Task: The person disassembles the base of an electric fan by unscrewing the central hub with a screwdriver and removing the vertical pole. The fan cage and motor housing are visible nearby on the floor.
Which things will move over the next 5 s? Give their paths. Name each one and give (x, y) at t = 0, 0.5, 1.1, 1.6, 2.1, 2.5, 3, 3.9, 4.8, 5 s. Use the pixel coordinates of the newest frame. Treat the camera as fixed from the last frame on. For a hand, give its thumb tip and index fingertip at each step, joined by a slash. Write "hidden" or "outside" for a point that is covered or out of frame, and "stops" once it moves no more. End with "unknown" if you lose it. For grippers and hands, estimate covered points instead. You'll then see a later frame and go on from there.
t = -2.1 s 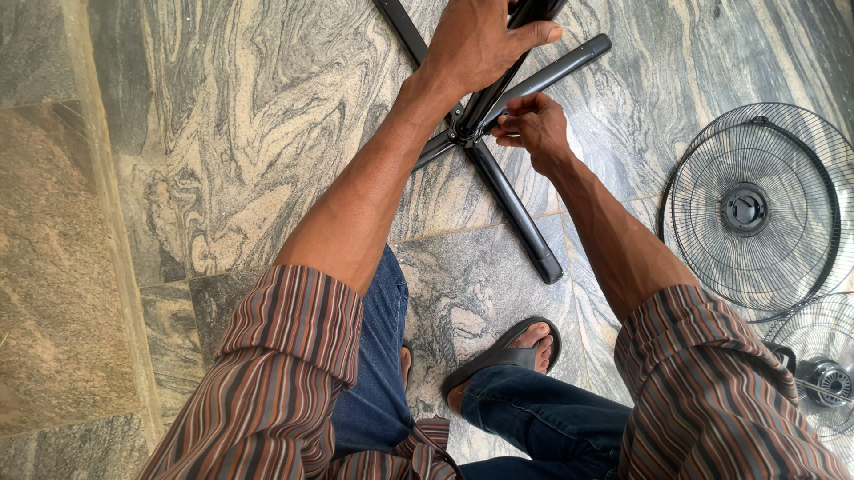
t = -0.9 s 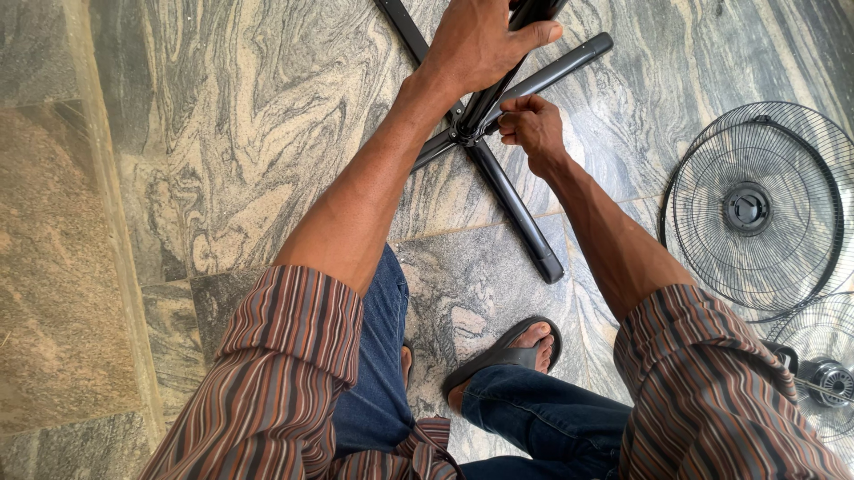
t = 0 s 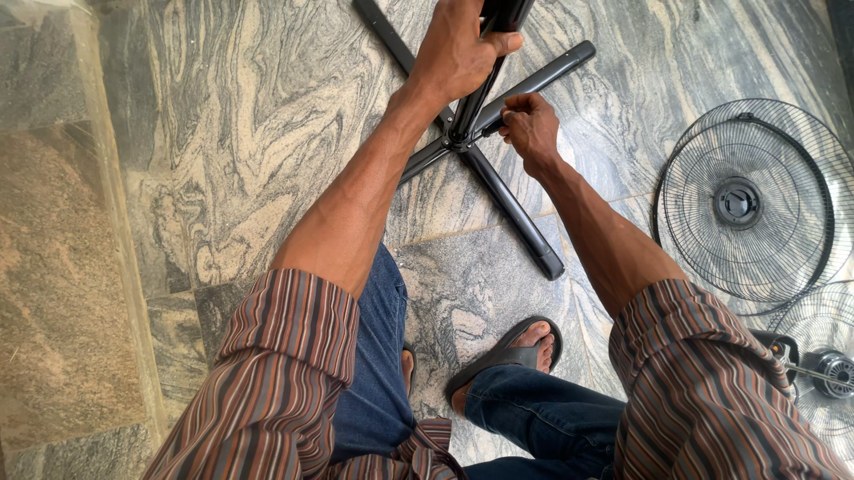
left hand: (523, 36)/outside (525, 5)/(491, 17) (540, 6)/(511, 10) (541, 7)/(521, 4) (535, 7)/(518, 2) (533, 11)/(517, 2) (520, 7)/(504, 8) (529, 11)/(512, 9) (521, 5)/(509, 11) (520, 0)/(507, 13)
right hand: (508, 113)/(507, 104) (516, 110)/(519, 101) (501, 113)/(502, 107) (499, 114)/(498, 109) (495, 116)/(495, 113) (493, 115)/(495, 115) (494, 114)/(495, 113) (488, 112)/(484, 117) (493, 120)/(483, 107) (486, 119)/(480, 106)

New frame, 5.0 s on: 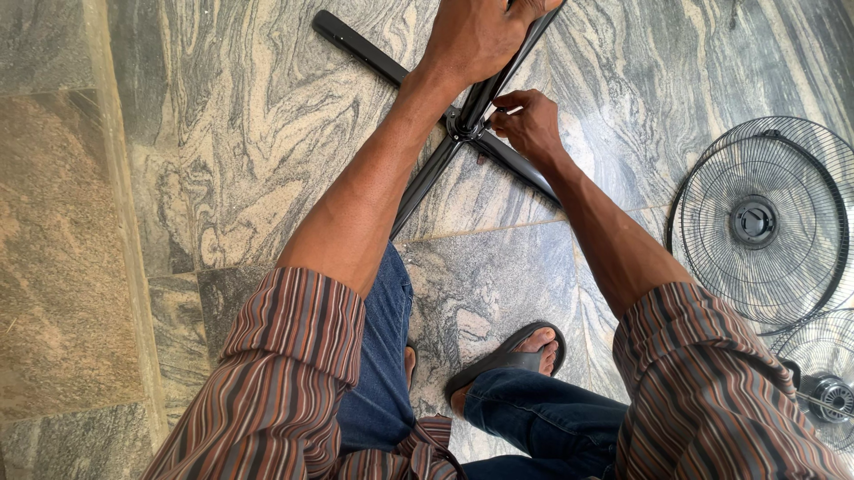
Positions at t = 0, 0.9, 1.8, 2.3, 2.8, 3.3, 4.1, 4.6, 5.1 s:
left hand: outside/(532, 9) (556, 10)/outside (554, 11)/outside (556, 12)/outside (555, 13)/outside (552, 17)/outside (554, 21)/outside stops
right hand: (499, 117)/(495, 103) (501, 110)/(499, 103) (495, 111)/(496, 103) (497, 117)/(489, 107) (501, 108)/(509, 114) (502, 120)/(488, 113) (499, 119)/(482, 115) (500, 110)/(502, 111) (501, 116)/(497, 105)

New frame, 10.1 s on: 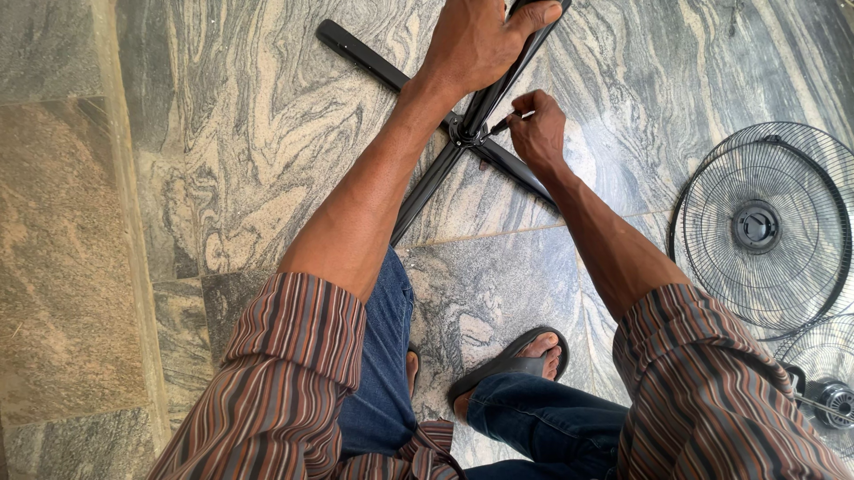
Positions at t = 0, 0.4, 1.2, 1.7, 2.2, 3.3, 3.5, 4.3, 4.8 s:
small black screwdriver: (502, 125) (504, 123) (502, 123) (505, 130) (507, 131) (502, 126) (503, 126) (485, 109) (474, 112)
left hand: (552, 21)/outside (551, 18)/outside (553, 19)/outside (555, 23)/outside (556, 26)/outside outside outside outside (489, 30)/outside
right hand: (513, 117)/(516, 106) (517, 119)/(517, 100) (513, 114)/(510, 108) (520, 118)/(518, 112) (526, 133)/(514, 118) (513, 122)/(518, 113) (514, 123)/(516, 113) (493, 105)/(494, 92) (483, 106)/(480, 95)

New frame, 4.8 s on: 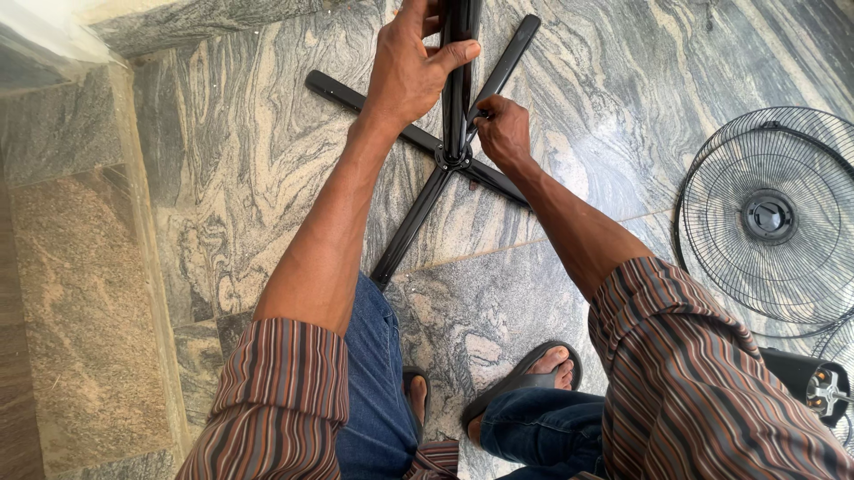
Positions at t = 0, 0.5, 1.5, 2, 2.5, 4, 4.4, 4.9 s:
left hand: (475, 47)/outside (465, 38)/outside (464, 34)/outside (462, 32)/outside (461, 32)/outside (507, 34)/outside (512, 32)/outside (515, 31)/outside
right hand: (483, 117)/(480, 108) (489, 120)/(485, 116) (486, 117)/(469, 110) (493, 115)/(478, 103) (487, 111)/(484, 110) (485, 140)/(477, 128) stops

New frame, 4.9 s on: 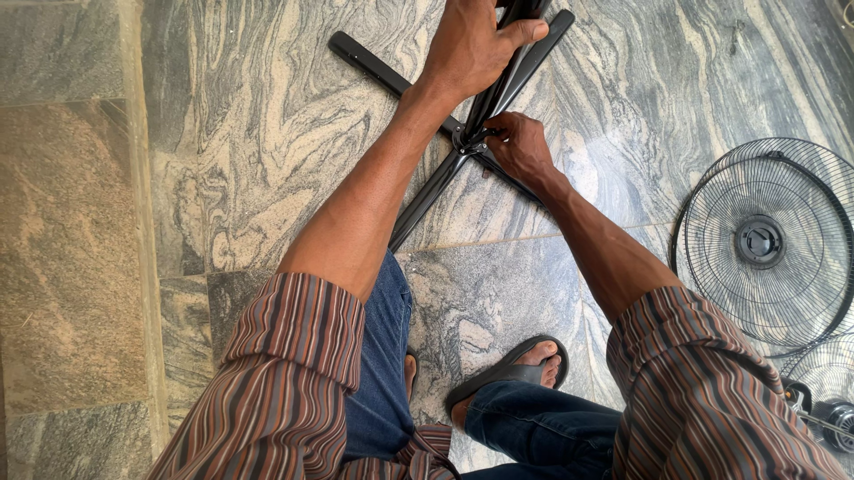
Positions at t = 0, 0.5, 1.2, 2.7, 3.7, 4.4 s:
right hand: (494, 138)/(486, 125) (495, 139)/(487, 126) (497, 138)/(486, 127) (483, 133)/(486, 128) (474, 133)/(473, 131) (481, 140)/(472, 134)

